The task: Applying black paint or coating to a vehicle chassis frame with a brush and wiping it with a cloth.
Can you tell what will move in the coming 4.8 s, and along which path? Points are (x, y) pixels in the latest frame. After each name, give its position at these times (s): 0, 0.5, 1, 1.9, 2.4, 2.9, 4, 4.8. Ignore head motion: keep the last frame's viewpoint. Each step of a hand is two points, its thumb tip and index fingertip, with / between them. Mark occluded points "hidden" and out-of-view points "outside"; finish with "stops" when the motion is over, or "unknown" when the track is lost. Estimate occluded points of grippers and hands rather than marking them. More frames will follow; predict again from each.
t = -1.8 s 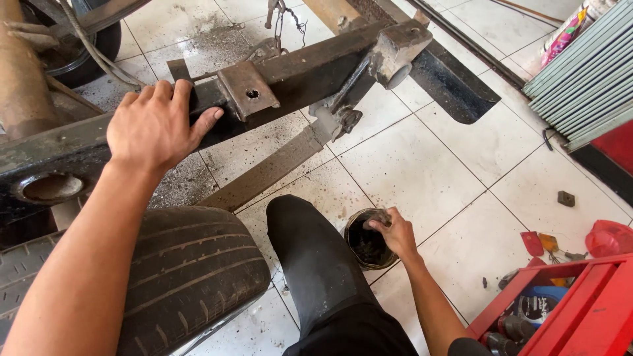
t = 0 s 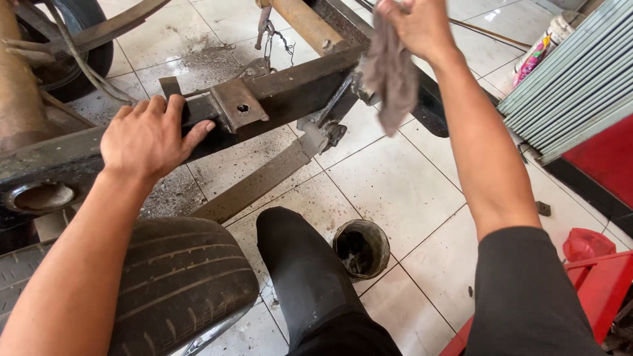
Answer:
dirty gray-brown cloth: (390, 74) (374, 91) (370, 80) (383, 68) (423, 65) (397, 70) (365, 86) (377, 91)
left hand: (212, 122)/(174, 100) (212, 123)/(174, 102) (213, 123)/(175, 103) (212, 124)/(178, 96) (215, 123)/(179, 97) (216, 121)/(176, 99) (219, 121)/(178, 96) (217, 121)/(180, 88)
right hand: outside (364, 39)/(364, 43) (369, 28)/(370, 45) (378, 86)/(373, 54) (426, 60)/(417, 60) (403, 100)/(399, 77) (372, 95)/(367, 92) (382, 86)/(384, 80)

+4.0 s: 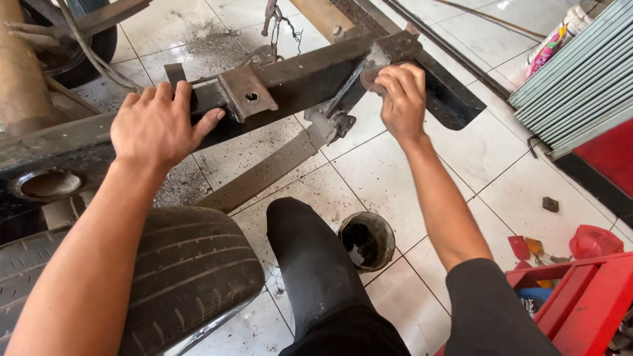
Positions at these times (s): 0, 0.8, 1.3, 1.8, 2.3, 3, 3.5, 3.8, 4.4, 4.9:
dirty gray-brown cloth: (374, 77) (386, 82) (364, 128) (382, 86) (375, 138) (360, 121) (364, 85) (362, 94) stops
right hand: (381, 86)/(376, 83) (392, 77)/(394, 71) (377, 127)/(362, 121) (382, 91)/(374, 82) (390, 131)/(381, 119) (380, 98)/(383, 90) (351, 105)/(352, 95) (354, 111)/(358, 102) (338, 102)/(354, 94) (340, 104)/(361, 97)

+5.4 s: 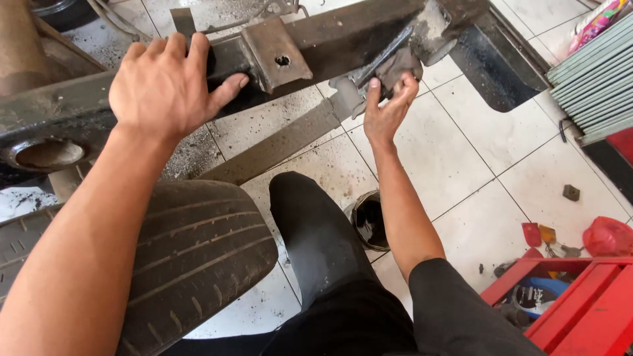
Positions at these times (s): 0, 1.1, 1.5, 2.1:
dirty gray-brown cloth: (398, 71) (377, 92) (379, 106) (384, 90)
left hand: (243, 80)/(192, 48) (242, 76)/(194, 30) (248, 75)/(197, 33) (248, 72)/(196, 42)
right hand: (377, 80)/(403, 72) (380, 89)/(378, 81) (393, 92)/(386, 99) (387, 87)/(386, 80)

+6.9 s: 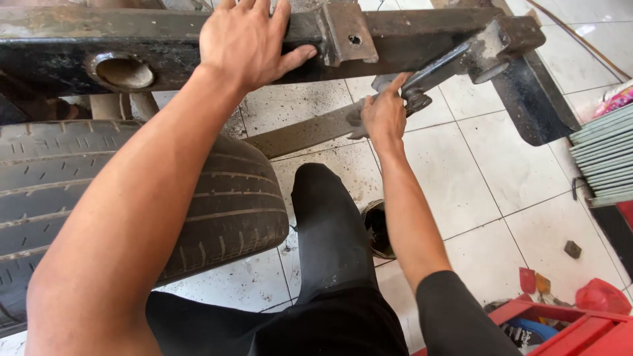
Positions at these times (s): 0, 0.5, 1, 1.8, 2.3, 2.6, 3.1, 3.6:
dirty gray-brown cloth: (358, 119) (350, 120) (338, 102) (356, 114) (369, 145) (411, 104) (407, 100) hidden
right hand: (368, 96)/(412, 68) (363, 95)/(412, 69) (355, 81)/(405, 69) (366, 85)/(398, 69) (380, 92)/(406, 69) (398, 89)/(413, 66) (422, 85)/(419, 94) (411, 85)/(414, 83)

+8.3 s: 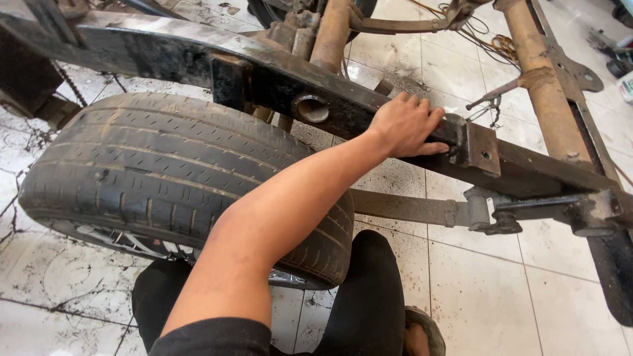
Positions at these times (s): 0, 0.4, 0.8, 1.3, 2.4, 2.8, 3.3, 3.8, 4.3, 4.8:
dirty gray-brown cloth: hidden hidden hidden hidden (451, 328) (449, 328) (446, 311) (609, 205) (605, 189) (597, 188)

